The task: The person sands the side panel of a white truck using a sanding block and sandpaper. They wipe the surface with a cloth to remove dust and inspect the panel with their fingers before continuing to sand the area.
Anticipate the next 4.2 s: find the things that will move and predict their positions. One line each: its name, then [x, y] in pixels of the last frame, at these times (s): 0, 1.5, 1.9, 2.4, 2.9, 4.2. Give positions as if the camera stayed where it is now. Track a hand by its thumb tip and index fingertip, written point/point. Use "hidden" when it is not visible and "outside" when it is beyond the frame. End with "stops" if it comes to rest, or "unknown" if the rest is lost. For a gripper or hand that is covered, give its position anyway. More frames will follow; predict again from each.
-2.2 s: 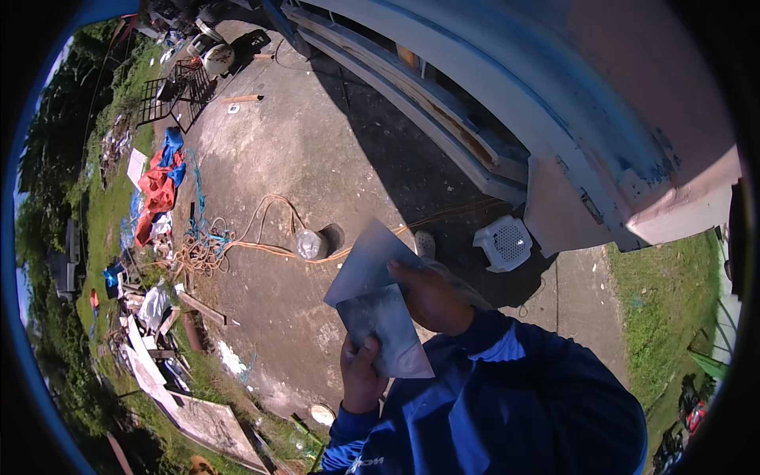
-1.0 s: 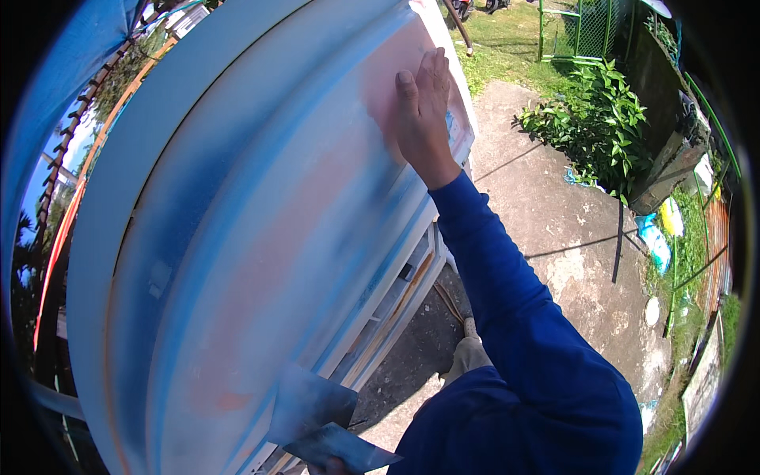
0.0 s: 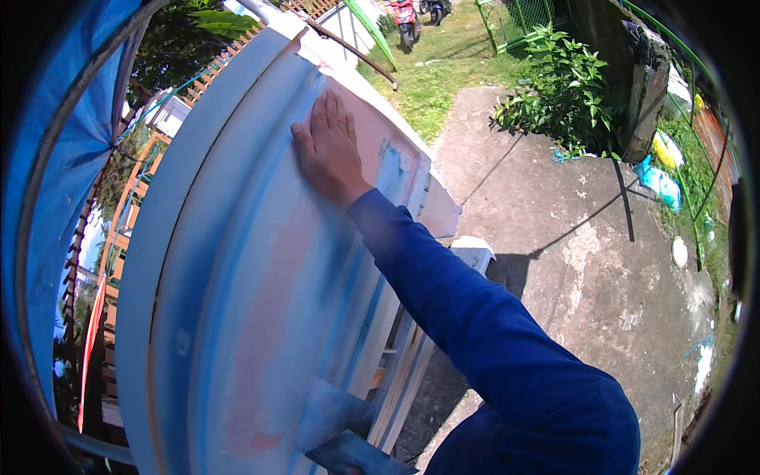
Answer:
dark metal putty spreader: [354, 456] [336, 341] [320, 338] [412, 364] [410, 330] [415, 320]
gray metal putty spreader: [335, 416] [436, 304] [437, 320] [440, 211] [331, 130] [328, 130]
left hand: [346, 463]/[341, 451] [341, 364]/[323, 350] [326, 363]/[303, 353] [406, 381]/[386, 376] [409, 343]/[389, 339] [410, 331]/[391, 326]
right hand: [294, 133]/[324, 99] [451, 335]/[420, 333] [451, 338]/[422, 328] [471, 155]/[423, 194] [351, 167]/[320, 145] [349, 171]/[318, 142]

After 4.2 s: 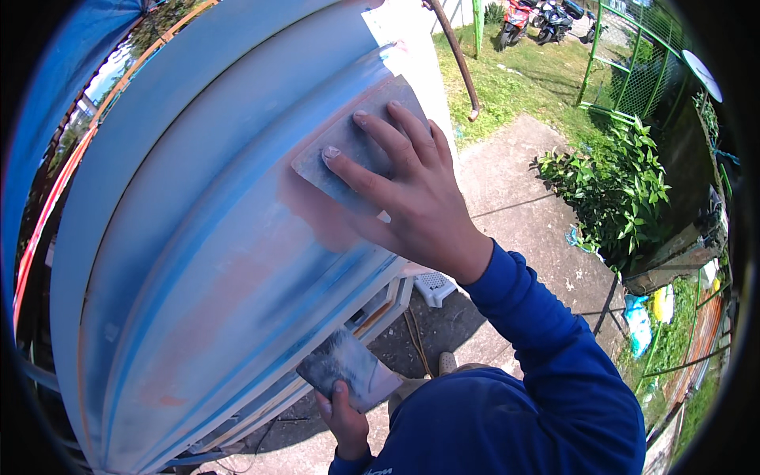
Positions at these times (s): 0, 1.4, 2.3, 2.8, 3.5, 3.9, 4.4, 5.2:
dark metal putty spreader: [348, 372] [345, 376] [342, 381] [343, 379] [373, 359] [372, 382] [368, 384] [329, 396]
gray metal putty spreader: [361, 147] [380, 188] [367, 187] [397, 238] [421, 392] [410, 400] [409, 420] [415, 418]
left hand: [338, 383]/[324, 362] [331, 393]/[321, 369] [328, 400]/[319, 378] [333, 397]/[323, 375] [365, 364]/[365, 346] [359, 396]/[364, 376] [355, 390]/[360, 369] [323, 409]/[324, 387]
right hand: [360, 213]/[337, 165] [378, 248]/[359, 198] [368, 238]/[348, 188] [392, 274]/[376, 243] [425, 408]/[408, 399] [415, 419]/[390, 409] [412, 436]/[391, 433] [413, 431]/[391, 423]

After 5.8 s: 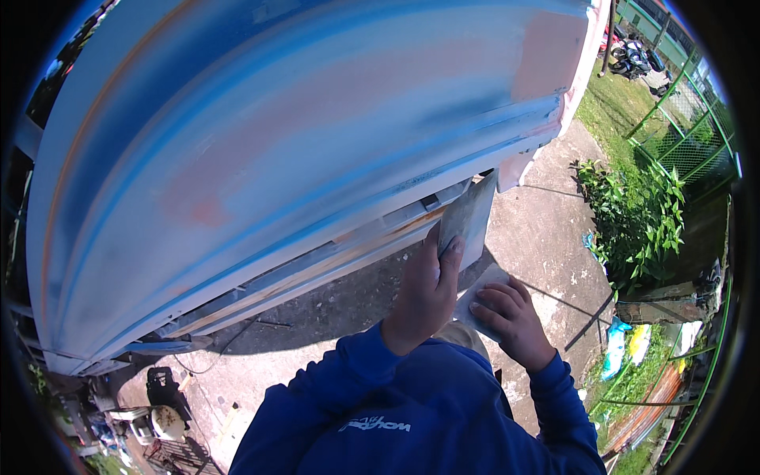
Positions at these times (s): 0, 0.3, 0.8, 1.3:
dark metal putty spreader: [468, 222] [447, 257] [397, 257] [374, 256]
gray metal putty spreader: [487, 300] [486, 309] [508, 299] [498, 263]
left hand: [456, 246]/[451, 222] [437, 258]/[437, 245] [389, 257]/[394, 247] [363, 266]/[353, 240]
right hand: [489, 325]/[480, 308] [483, 326]/[475, 313] [511, 306]/[510, 284] [491, 289]/[476, 267]

